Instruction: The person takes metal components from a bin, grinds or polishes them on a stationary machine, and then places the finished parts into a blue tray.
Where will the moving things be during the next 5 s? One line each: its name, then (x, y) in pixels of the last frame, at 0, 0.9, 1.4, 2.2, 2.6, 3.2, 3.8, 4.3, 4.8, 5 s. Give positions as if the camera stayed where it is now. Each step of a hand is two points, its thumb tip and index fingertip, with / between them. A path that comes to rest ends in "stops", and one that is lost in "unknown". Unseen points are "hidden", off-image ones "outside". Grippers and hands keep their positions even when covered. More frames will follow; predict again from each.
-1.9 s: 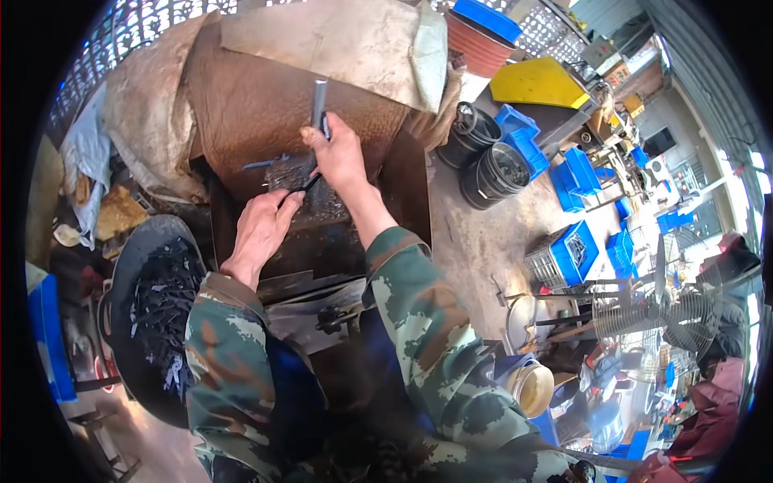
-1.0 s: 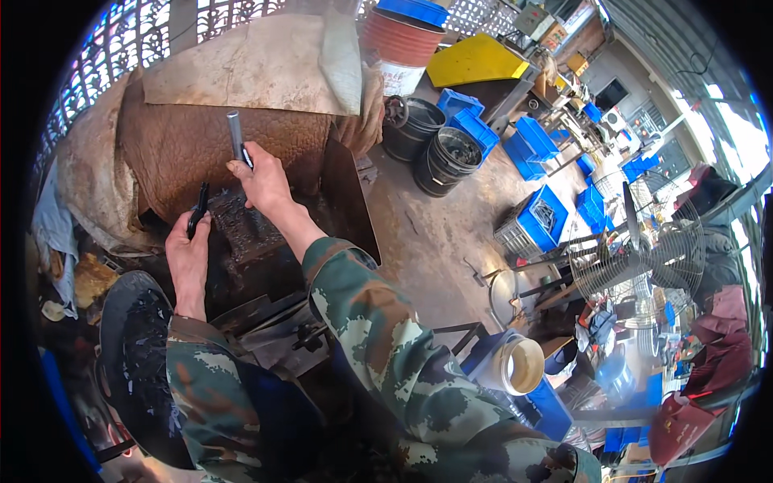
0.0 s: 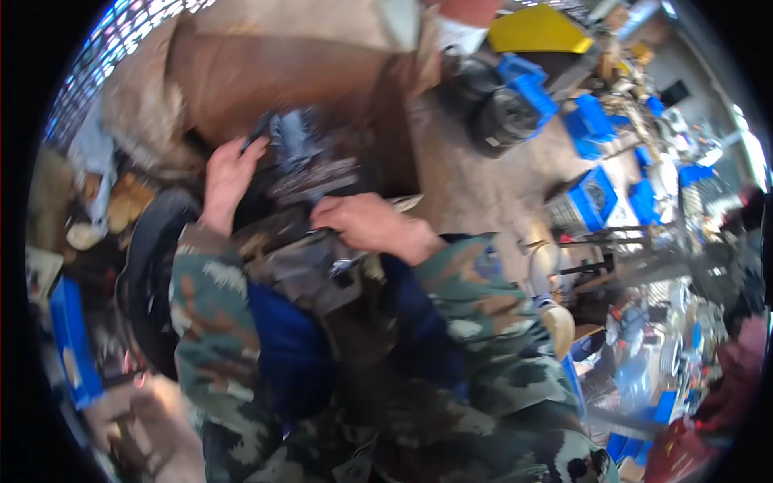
grinding jig with steel lever handle: (331, 229) (331, 244) (331, 244) (331, 244) (331, 244) (333, 231) (304, 96) (300, 76) (301, 89) (296, 91)
bunch of dark unground metal blanks: (255, 134) (278, 133) (274, 135) (290, 166) (270, 150) (265, 137) (257, 118) (268, 109) (153, 257) (160, 295)
bunch of ground metal blanks: (313, 105) (343, 132) (342, 131) (370, 151) (361, 172) (341, 229) (329, 71) (325, 65) stops
flat metal scissor blank: hidden (303, 143) (313, 147) (344, 145) hidden hidden hidden hidden hidden hidden
left hand: (262, 141)/(257, 148) (287, 146)/(294, 154) (280, 146)/(288, 152) (282, 173)/(283, 166) (258, 162)/(256, 166) (255, 151)/(254, 150) (263, 116)/(269, 123) (268, 117)/(274, 122) (157, 259)/(154, 260) (167, 293)/(159, 283)
right hand: (343, 234)/(321, 226) (322, 141)/(320, 141) (320, 133)/(314, 138) (361, 121)/(345, 132) (337, 178)/(339, 184) (331, 233)/(318, 213) (303, 86)/(310, 86) (302, 76)/(306, 78) (295, 78)/(302, 74) (292, 79)/(298, 74)

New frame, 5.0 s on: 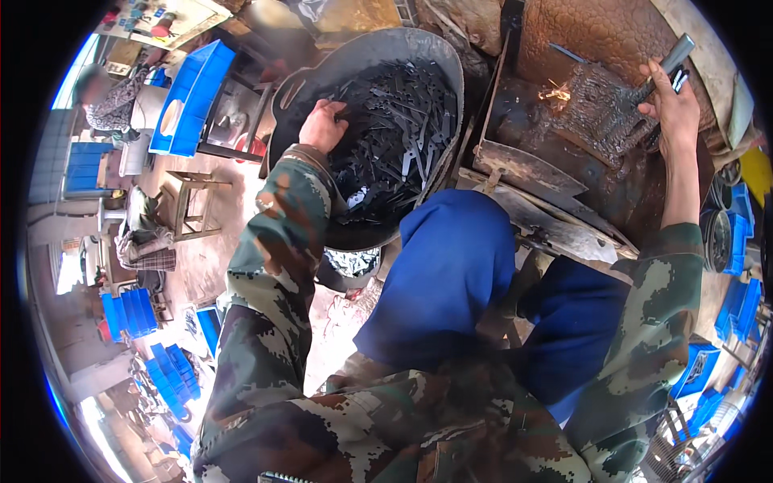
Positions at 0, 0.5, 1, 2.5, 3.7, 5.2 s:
grinding jig with steel lever handle: (653, 80) (658, 81) (657, 81) (650, 83) (672, 86) (676, 81)
bunch of dark unground metal blanks: (337, 114) (331, 109) (326, 105) (334, 118) (662, 59) (659, 81)
bunch of ground metal blanks: (679, 81) (682, 82) (680, 84) (676, 79) hidden (691, 93)
left hand: (346, 118)/(344, 103) (320, 119)/(313, 111) (337, 110)/(320, 100) (347, 118)/(349, 116) (670, 94)/(660, 99) (654, 95)/(647, 95)
right hand: (652, 63)/(651, 61) (655, 65)/(655, 63) (654, 68)/(653, 64) (652, 63)/(648, 60) (652, 70)/(649, 66) (666, 81)/(665, 74)

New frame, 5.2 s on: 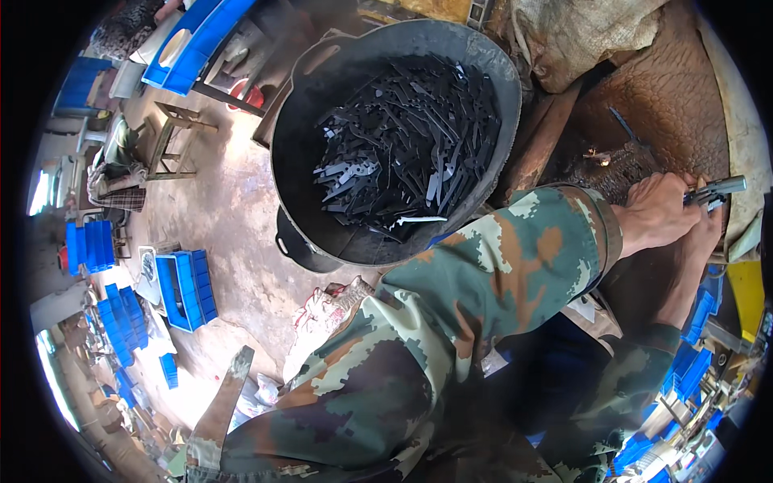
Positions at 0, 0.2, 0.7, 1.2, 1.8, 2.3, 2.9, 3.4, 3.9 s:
grinding jig with steel lever handle: (708, 191) (710, 191) (713, 194) (673, 247) (578, 319) stops
bunch of dark unground metal blanks: (698, 196) (696, 192) (701, 196) (687, 163) (641, 161) (605, 170) (666, 201) (610, 176) (605, 190)
bunch of ground metal blanks: (715, 204) (716, 205) (714, 208) (684, 259) (599, 301) (669, 255) (690, 262) (687, 270) (685, 278)
flat metal scissor blank: hidden hidden hidden hidden hidden (614, 200) (661, 223) (660, 238) (666, 238)
left hand: (689, 207)/(681, 199) (693, 209)/(682, 205) (677, 218)/(673, 209) (679, 185)/(665, 187) (627, 175)/(614, 166) (595, 185)/(595, 174) (666, 227)/(654, 223) (603, 184)/(597, 185) (600, 197)/(602, 183)
right hand: (698, 185)/(699, 175) (697, 191)/(697, 180) (701, 194)/(700, 187) (672, 234)/(671, 222) (590, 310)/(589, 289) (660, 243)/(655, 233) (685, 242)/(682, 232) (686, 251)/(677, 240) (695, 259)/(683, 245)

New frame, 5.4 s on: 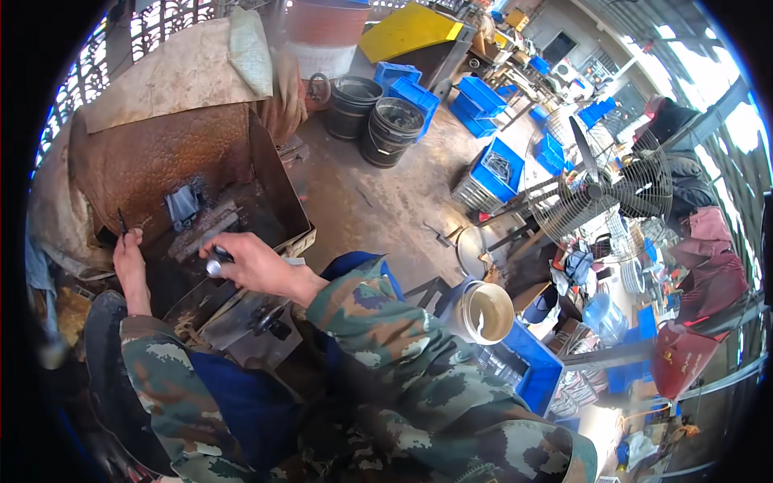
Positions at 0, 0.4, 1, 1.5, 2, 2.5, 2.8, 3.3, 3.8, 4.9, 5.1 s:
grinding jig with steel lever handle: (217, 257) (174, 172) (168, 150) (163, 153) stops
bunch of dark unground metal blanks: (123, 225) (137, 216) (152, 215) stops
bunch of ground metal blanks: (221, 255) (185, 169) (176, 154) (170, 158) (169, 154) (166, 155) hidden hidden hidden hidden hidden
left hand: (132, 233)/(140, 235) (143, 229)/(148, 227) (155, 220)/(161, 232) (155, 224)/(157, 238) (150, 220)/(153, 232) (149, 219)/(153, 225) (152, 216)/(155, 228) (155, 218)/(157, 224) (154, 219)/(158, 220) stops
right hand: (220, 275)/(210, 258) (173, 185)/(180, 185) (166, 164)/(178, 163) (163, 172)/(170, 157) stops

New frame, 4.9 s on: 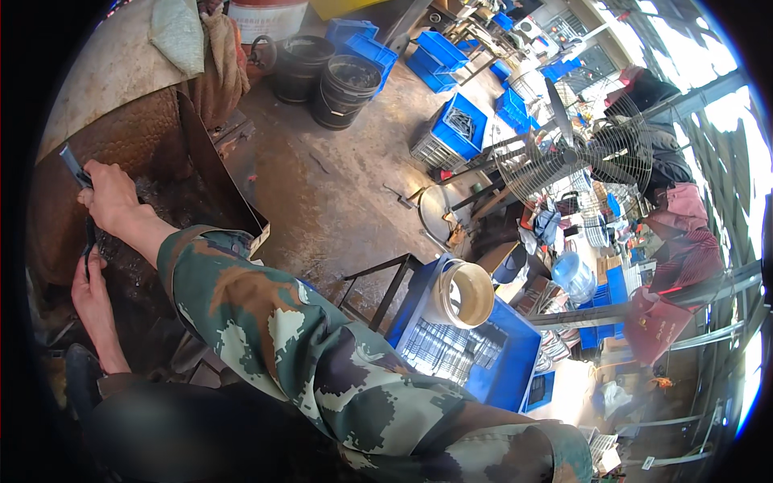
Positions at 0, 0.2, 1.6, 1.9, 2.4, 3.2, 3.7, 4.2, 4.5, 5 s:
grinding jig with steel lever handle: (81, 176) (80, 177) (91, 176) (90, 178) (94, 174) (170, 300) (198, 341) stops
bunch of dark unground metal blanks: (89, 244) (86, 246) (95, 247) (92, 239) (90, 241) (91, 248) (128, 268) (103, 252) (99, 250) (136, 258)
bunch of ground metal blanks: hidden hidden (103, 168) (105, 167) (112, 161) (173, 291) (177, 290) (153, 209) (147, 206) (161, 204)
flat metal scissor blank: hidden hidden hidden hidden hidden hidden (146, 262) (126, 226) (137, 229) (151, 225)
left hand: (93, 254)/(96, 250) (89, 256)/(93, 250) (101, 240)/(105, 241) (100, 244)/(101, 246) (95, 250)/(94, 242) (97, 261)/(99, 260) (130, 285)/(127, 280) (116, 258)/(127, 256) (109, 256)/(122, 253) (133, 277)/(137, 268)
right hand: (88, 197)/(92, 172) (87, 199)/(91, 174) (90, 190)/(100, 174) (90, 190)/(101, 179) (96, 185)/(102, 174) (179, 314)/(163, 297) (184, 312)/(169, 310) (130, 228)/(131, 220) (125, 227)/(126, 221) (136, 214)/(140, 218)

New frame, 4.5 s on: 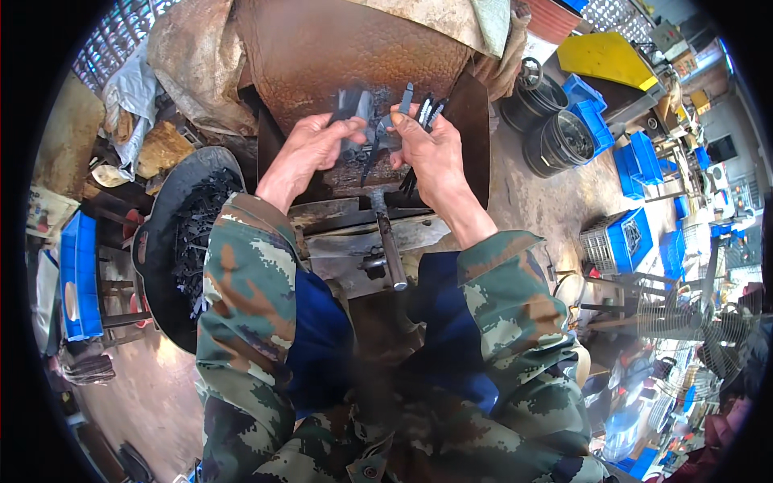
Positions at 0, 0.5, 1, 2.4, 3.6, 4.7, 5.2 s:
grinding jig with steel lever handle: (388, 242) (388, 242) (388, 242) (394, 247) (371, 61) hidden hidden
bunch of dark unground metal blanks: (345, 109) (354, 144) (350, 144) (323, 122) (291, 90) hidden hidden
bunch of ground metal blanks: (426, 118) (438, 127) (447, 134) (390, 235) (392, 57) hidden hidden
flat metal scissor blank: (386, 126) (400, 133) (410, 135) hidden hidden hidden hidden
left hand: (356, 121)/(362, 129) (339, 154)/(347, 152) (335, 156)/(344, 150) (318, 135)/(317, 139) (294, 101)/(305, 97) (354, 272)/(407, 251) (387, 297)/(401, 283)
right hand: (396, 115)/(394, 111) (413, 115)/(407, 121) (430, 115)/(417, 123) (405, 243)/(380, 227) (361, 63)/(373, 67) (361, 50)/(368, 54) unknown

